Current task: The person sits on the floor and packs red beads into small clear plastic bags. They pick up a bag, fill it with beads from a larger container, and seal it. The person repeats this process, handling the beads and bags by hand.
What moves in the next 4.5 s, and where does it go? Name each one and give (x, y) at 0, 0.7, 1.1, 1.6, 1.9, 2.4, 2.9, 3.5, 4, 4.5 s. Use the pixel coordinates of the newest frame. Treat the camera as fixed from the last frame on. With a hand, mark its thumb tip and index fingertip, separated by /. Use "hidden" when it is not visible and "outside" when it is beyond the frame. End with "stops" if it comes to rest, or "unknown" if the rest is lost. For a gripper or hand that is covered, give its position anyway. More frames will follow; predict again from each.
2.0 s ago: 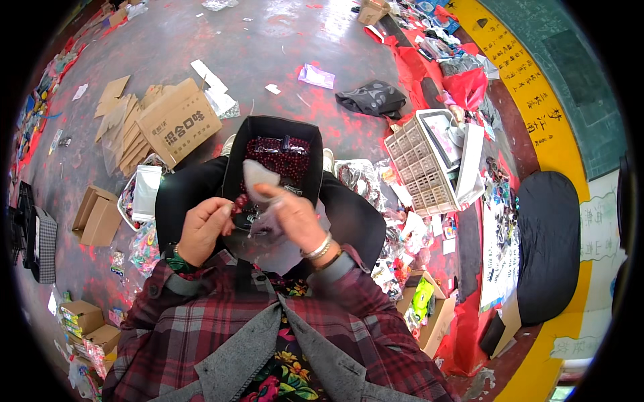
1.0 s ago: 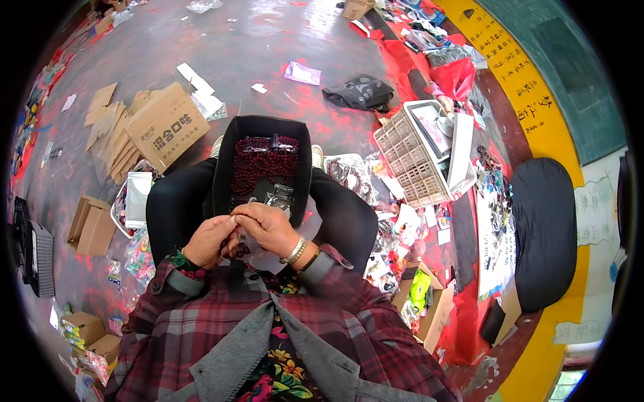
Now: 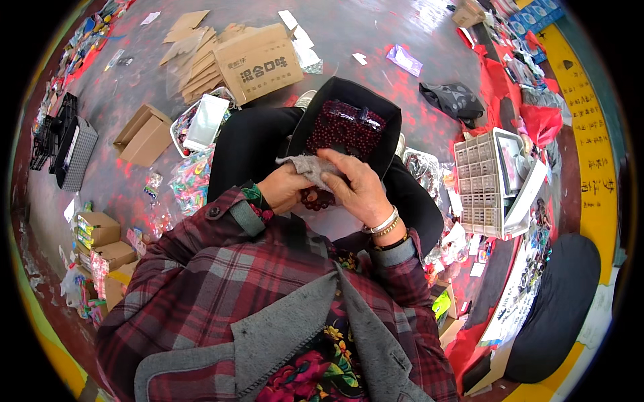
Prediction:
red bead bracelet: (317, 198) (331, 183) (312, 190) (324, 188) (324, 183) (324, 187) (326, 187) (324, 183) (328, 181) (312, 195)
grey polishing cloth: (314, 171) (341, 188) (344, 175) (343, 182) (337, 181) (340, 188) (340, 186) (330, 195) (342, 173) (321, 167)
left hand: (318, 177)/(328, 170) (325, 178)/(330, 178) (320, 174)/(325, 183) (323, 185)/(330, 175) (323, 185)/(330, 183) (321, 184)/(328, 181) (325, 187)/(330, 182) (324, 180)/(327, 180) (323, 175)/(327, 185) (322, 172)/(328, 188)
right hand: (330, 175)/(324, 149) (361, 157)/(349, 162) (361, 165)/(344, 157) (359, 158)/(345, 166) (342, 174)/(334, 161) (353, 163)/(344, 171) (352, 165)/(343, 169) (340, 174)/(338, 178) (360, 163)/(351, 163) (329, 183)/(324, 163)

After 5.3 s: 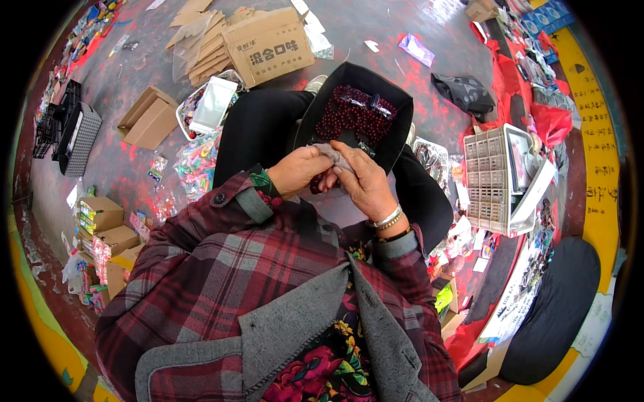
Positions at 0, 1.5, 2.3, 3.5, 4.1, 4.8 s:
red bead bracelet: (320, 183) (340, 167) (344, 175) (340, 172) (334, 179) (334, 163)
grey polishing cloth: (334, 157) (355, 170) (362, 173) (347, 180) (346, 170) (372, 154)
left hand: (334, 158)/(338, 173) (335, 155)/(342, 160) (331, 158)/(344, 163) (340, 175)/(348, 176) (339, 179)/(343, 179) (333, 151)/(340, 164)
right hand: (340, 169)/(338, 149) (376, 148)/(360, 150) (389, 143)/(370, 156) (355, 153)/(357, 158) (346, 159)/(348, 159) (392, 143)/(370, 138)

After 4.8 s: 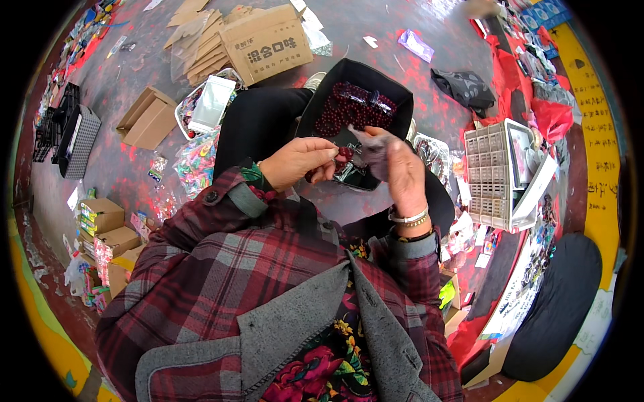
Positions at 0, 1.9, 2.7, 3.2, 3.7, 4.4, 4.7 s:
red bead bracelet: (334, 161) (333, 166) (340, 143) (351, 124) (376, 114) (359, 114) (393, 183)
grey polishing cloth: (372, 151) (349, 174) (360, 167) (354, 159) (362, 152) (363, 145) (403, 150)
left hand: (333, 149)/(341, 161) (326, 151)/(337, 152) (352, 157)/(350, 146) (349, 140)/(354, 128) (373, 123)/(376, 108) (362, 123)/(359, 110) (387, 194)/(393, 182)
right hand: (393, 140)/(370, 135) (362, 147)/(353, 148) (395, 142)/(363, 129) (378, 154)/(362, 152) (355, 169)/(349, 168) (394, 144)/(394, 140) (391, 151)/(390, 147)

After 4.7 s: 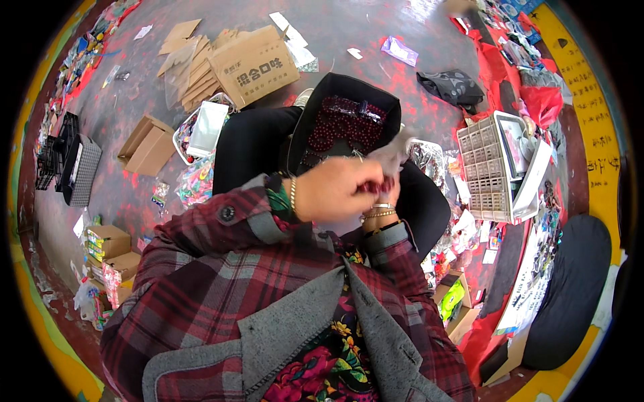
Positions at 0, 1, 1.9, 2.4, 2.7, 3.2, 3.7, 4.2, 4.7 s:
red bead bracelet: (376, 186) (315, 187) (323, 173) (312, 190) (326, 178) (322, 179) (319, 185) (316, 182) (326, 174)
grey polishing cloth: (390, 155) (341, 188) (332, 185) (326, 183) (339, 183) (336, 179) (336, 171) (333, 173) (343, 178)
left hand: (372, 197)/(376, 186) (327, 173)/(329, 177) (325, 166)/(331, 170) (322, 162)/(326, 177) (323, 164)/(331, 167) (325, 161)/(331, 170) (327, 166)/(329, 178) (328, 166)/(331, 171) (324, 159)/(330, 168)
right hand: (379, 157)/(378, 153) (341, 162)/(332, 159) (349, 158)/(338, 160) (331, 170)/(329, 162) (355, 158)/(345, 160) (342, 160)/(338, 157) (335, 172)/(334, 168) (346, 166)/(341, 161) (356, 161)/(349, 164)

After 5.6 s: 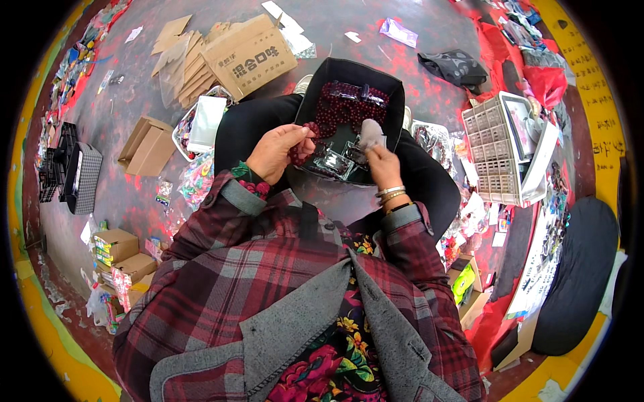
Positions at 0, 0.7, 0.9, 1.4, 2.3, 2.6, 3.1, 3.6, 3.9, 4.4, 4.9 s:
red bead bracelet: (305, 144) (327, 155) (334, 157) (370, 178) (355, 177) stops
grey polishing cloth: (370, 136) (350, 191) stops
stack of clear plastic bags: (206, 119) (206, 119) (206, 119) (206, 119) (211, 127) (215, 126) (218, 120) stops
left hand: (302, 129)/(312, 136) (309, 126)/(325, 138) (315, 133)/(333, 143) (194, 107)/(205, 116) (206, 152)/(206, 153) (209, 149)/(211, 152) (212, 138)/(211, 142) (218, 144)/(218, 147) (213, 140)/(212, 146) (213, 135)/(212, 143) (211, 135)/(207, 143)
right hand: (366, 150)/(366, 152) (355, 136)/(338, 134) (348, 145)/(342, 138) (377, 155)/(370, 147) (357, 159)/(351, 156) (352, 160)/(346, 157) (356, 162)/(349, 160) stops

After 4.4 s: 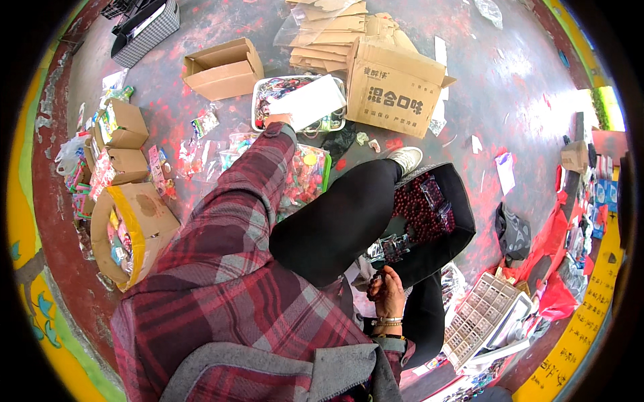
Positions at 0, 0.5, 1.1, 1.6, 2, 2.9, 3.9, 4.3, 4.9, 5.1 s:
small clear plastic bag: hidden hidden hidden hidden hidden hidden hidden hidden (294, 108) (310, 103)
left hand: (293, 114)/(286, 119) (292, 113)/(281, 115) (284, 116)/(282, 115) (273, 129)/(268, 126) (279, 127)/(274, 125) (274, 121)/(269, 120) (277, 118)/(277, 121) (271, 114)/(270, 115) (286, 105)/(278, 105) (316, 89)/(311, 83)

